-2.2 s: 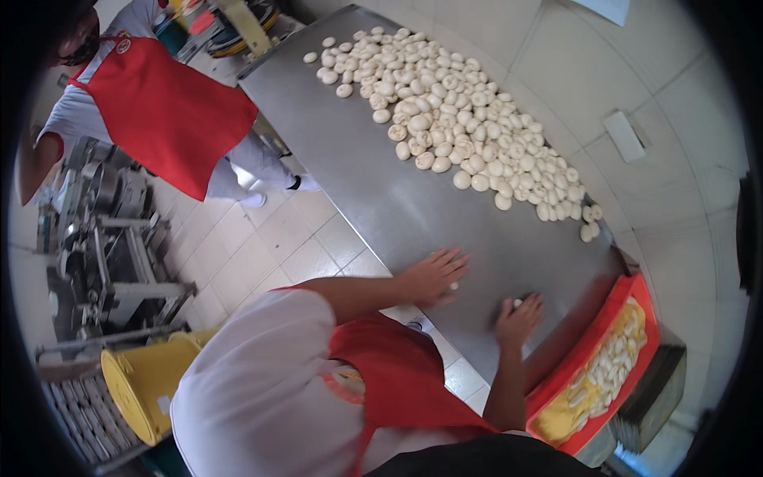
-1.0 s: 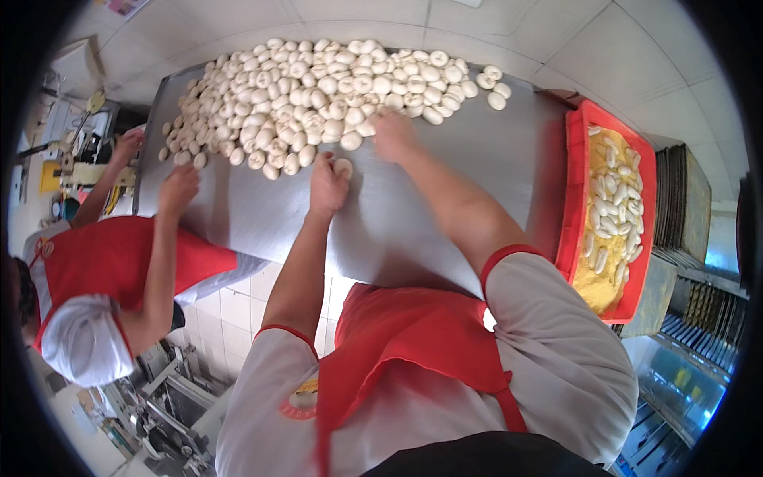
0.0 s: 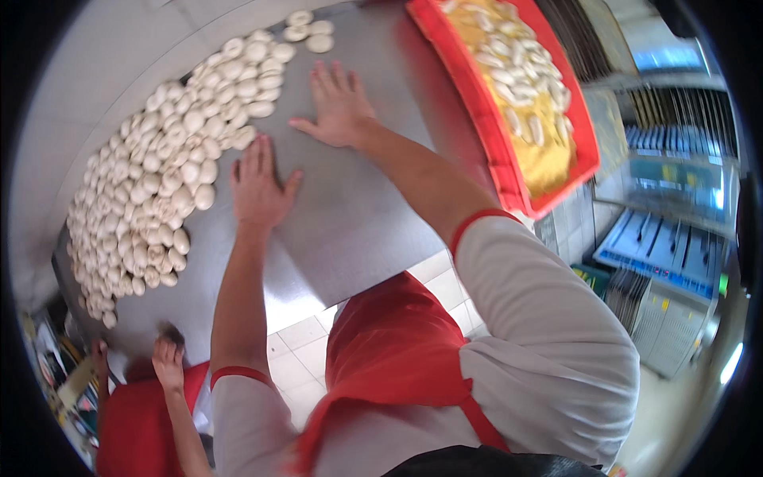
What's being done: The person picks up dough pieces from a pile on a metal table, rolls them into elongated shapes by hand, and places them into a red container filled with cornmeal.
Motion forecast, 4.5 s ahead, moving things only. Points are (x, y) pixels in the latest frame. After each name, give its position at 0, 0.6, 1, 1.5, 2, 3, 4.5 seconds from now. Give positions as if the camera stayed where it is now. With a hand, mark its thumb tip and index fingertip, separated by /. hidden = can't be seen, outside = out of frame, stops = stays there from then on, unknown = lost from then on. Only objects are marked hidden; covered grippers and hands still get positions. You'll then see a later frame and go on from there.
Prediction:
white dough piece: (392, 218) (374, 204) hidden hidden hidden hidden hidden
white dough piece: hidden hidden hidden (247, 151) (278, 255) (318, 238) hidden
white dough piece: hidden hidden hidden (289, 78) (395, 166) (376, 189) hidden
left hand: (303, 177)/(272, 140) (316, 255)/(307, 242) (290, 162)/(266, 140) (254, 152)/(240, 143) (283, 260)/(269, 250) (344, 254)/(309, 224) (258, 265)/(242, 251)
right hand: (295, 124)/(318, 71) (371, 223)/(374, 210) (550, 115)/(519, 91) (289, 89)/(284, 70) (391, 165)/(388, 155) (374, 205)/(377, 171) (399, 193)/(399, 176)

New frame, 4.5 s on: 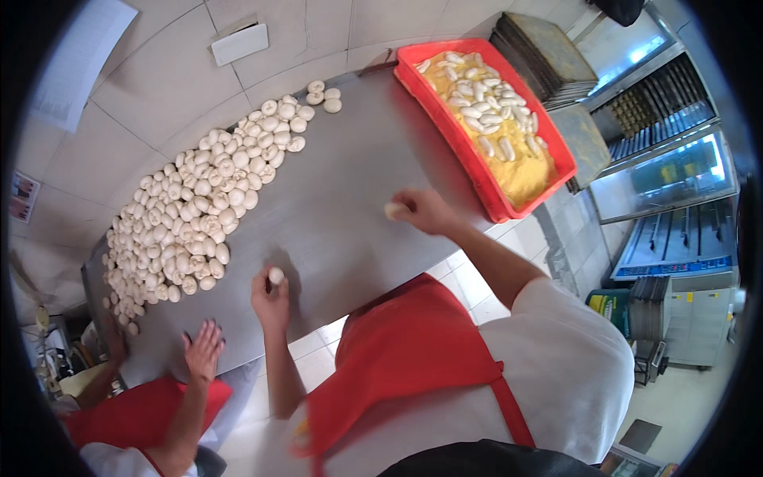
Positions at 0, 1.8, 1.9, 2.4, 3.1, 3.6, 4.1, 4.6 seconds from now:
white dough piece: hidden hidden hidden (288, 254) (313, 279) (330, 295) (481, 154) hidden
white dough piece: hidden hidden hidden (351, 171) (378, 211) (399, 241) (485, 149) hidden
left hand: (281, 280)/(268, 268) (299, 160)/(303, 143) (298, 159)/(303, 143) (290, 249)/(280, 243) (336, 207)/(313, 177) (353, 311)/(335, 283) (332, 169)/(319, 156) (230, 155)/(234, 150)
right hand: (396, 215)/(396, 203) (397, 128)/(385, 132) (376, 127)/(370, 129) (351, 178)/(348, 166) (341, 176)/(354, 139) (401, 258)/(397, 228) (507, 161)/(469, 146) (301, 121)/(310, 117)

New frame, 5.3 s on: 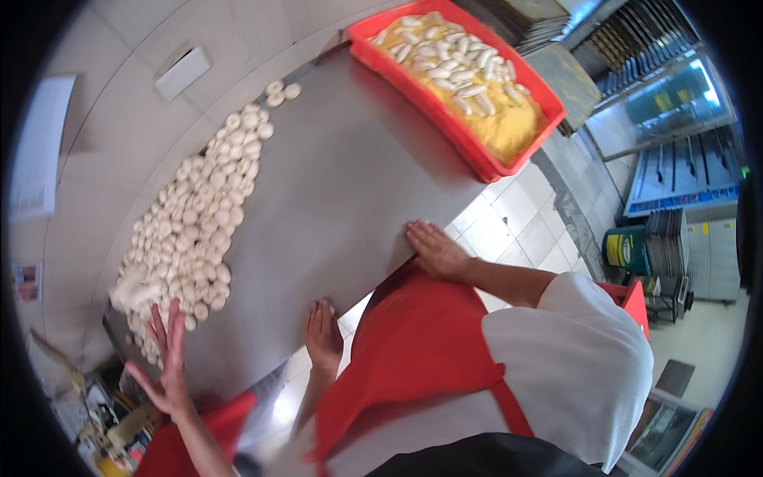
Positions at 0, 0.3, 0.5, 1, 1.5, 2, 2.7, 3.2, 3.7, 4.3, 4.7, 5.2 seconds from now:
white dough piece: hidden hidden hidden (352, 270) (357, 210) hidden hidden hidden hidden hidden hidden hidden
white dough piece: hidden hidden hidden hidden hidden hidden (241, 193) hidden hidden (387, 228) hidden hidden
white dough piece: hidden hidden hidden hidden hidden hidden (380, 180) hidden hidden (392, 212) hidden hidden
left hand: (335, 314)/(322, 297) (339, 220)/(311, 194) (322, 174)/(294, 155) (365, 285)/(350, 264) (367, 199)/(358, 196) (247, 169)/(241, 157) (235, 193)/(236, 185) (342, 265)/(314, 241) (337, 205)/(307, 184) (381, 236)/(370, 222) (277, 167)/(267, 158) (270, 174)/(260, 168)
right hand: (413, 256)/(407, 227) (350, 201)/(350, 159) (317, 158)/(321, 120) (414, 228)/(405, 207) (408, 216)/(405, 205) (385, 78)/(359, 80) (379, 188)/(372, 173) (387, 218)/(387, 176) (337, 170)/(344, 134) (395, 211)/(383, 219) (418, 109)/(400, 115) (302, 109)/(306, 99)

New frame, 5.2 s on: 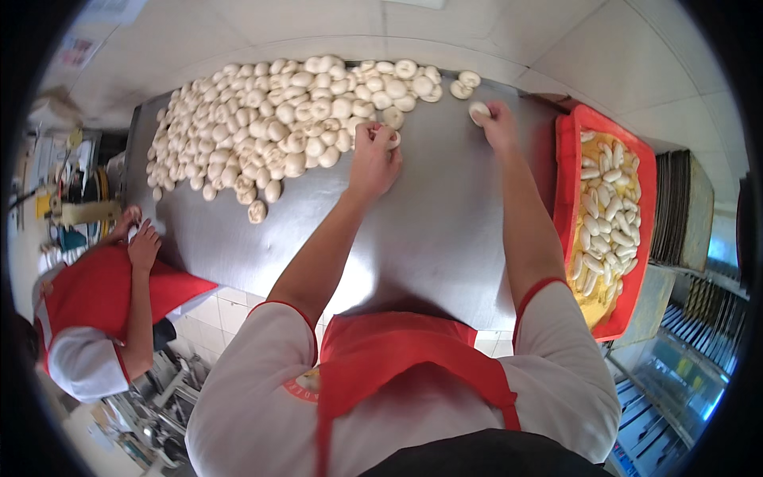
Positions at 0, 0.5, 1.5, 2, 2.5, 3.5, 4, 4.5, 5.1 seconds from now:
white dough piece: (390, 140) (382, 183) (367, 264) (492, 303) hidden hidden hidden hidden hidden
white dough piece: (479, 112) (466, 313) (463, 295) (500, 307) hidden hidden hidden hidden hidden
white dough piece: (256, 212) (256, 212) (256, 212) (256, 212) (250, 197) (329, 223) (377, 239) (445, 299) hidden
white dough piece: hidden hidden hidden hidden (390, 115) (438, 201) (457, 242) (472, 286) hidden
white dough piece: hidden hidden hidden hidden hidden (382, 133) (382, 133) (382, 133) (379, 151)
left hand: (393, 149)/(389, 137) (329, 293)/(334, 281) (375, 290)/(379, 262) (416, 288)/(416, 260) (261, 204)/(254, 198) (380, 267)/(381, 229) (407, 255)/(394, 210) (437, 288)/(440, 265) (378, 158)/(384, 141)
right hand: (471, 116)/(483, 109) (471, 304)/(481, 291) (467, 295)/(484, 274) (537, 295)/(518, 282) (402, 135)/(394, 115) (433, 277)/(463, 251) (444, 240)/(477, 214) (473, 290)/(459, 277) (453, 103)/(455, 85)

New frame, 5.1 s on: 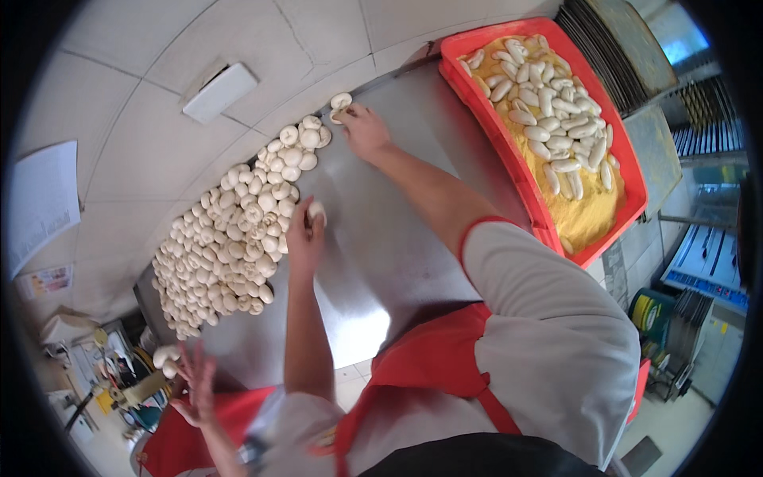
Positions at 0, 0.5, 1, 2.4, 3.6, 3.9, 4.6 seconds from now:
white dough piece: (316, 213) (343, 310) hidden hidden hidden hidden hidden
white dough piece: (340, 116) (397, 195) hidden hidden hidden hidden hidden
white dough piece: (341, 100) (341, 100) (341, 100) (341, 100) hidden hidden (484, 286)
left hand: (320, 219)/(315, 202) (342, 304)/(340, 295) (381, 338)/(362, 316) (356, 197)/(340, 181) (372, 303)/(343, 280) (356, 220)/(320, 197) (411, 299)/(402, 290)
right hand: (348, 129)/(338, 114) (393, 184)/(393, 171) (451, 296)/(455, 268) (543, 193)/(518, 180) (429, 282)/(440, 241) (370, 193)/(381, 150) (479, 274)/(474, 262)

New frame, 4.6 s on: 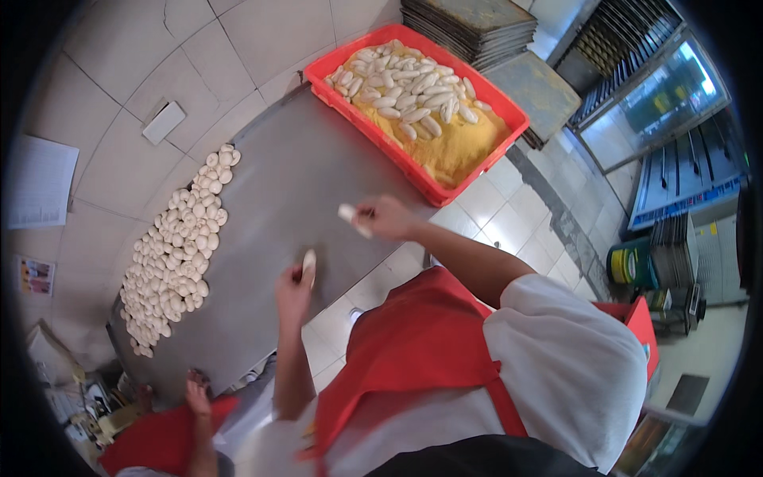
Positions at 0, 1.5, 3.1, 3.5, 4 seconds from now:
bunch of elongated dough rolls: (408, 91) (405, 83) (415, 91) (413, 78) (387, 85)
left hand: (311, 263)/(307, 263) (375, 86)/(365, 100) (383, 104)/(358, 123) (391, 69)/(371, 89) (342, 60)/(330, 78)
right hand: (357, 220)/(356, 215) (438, 74)/(425, 84) (459, 95)/(459, 95) (422, 67)/(412, 76) (409, 49)/(408, 60)

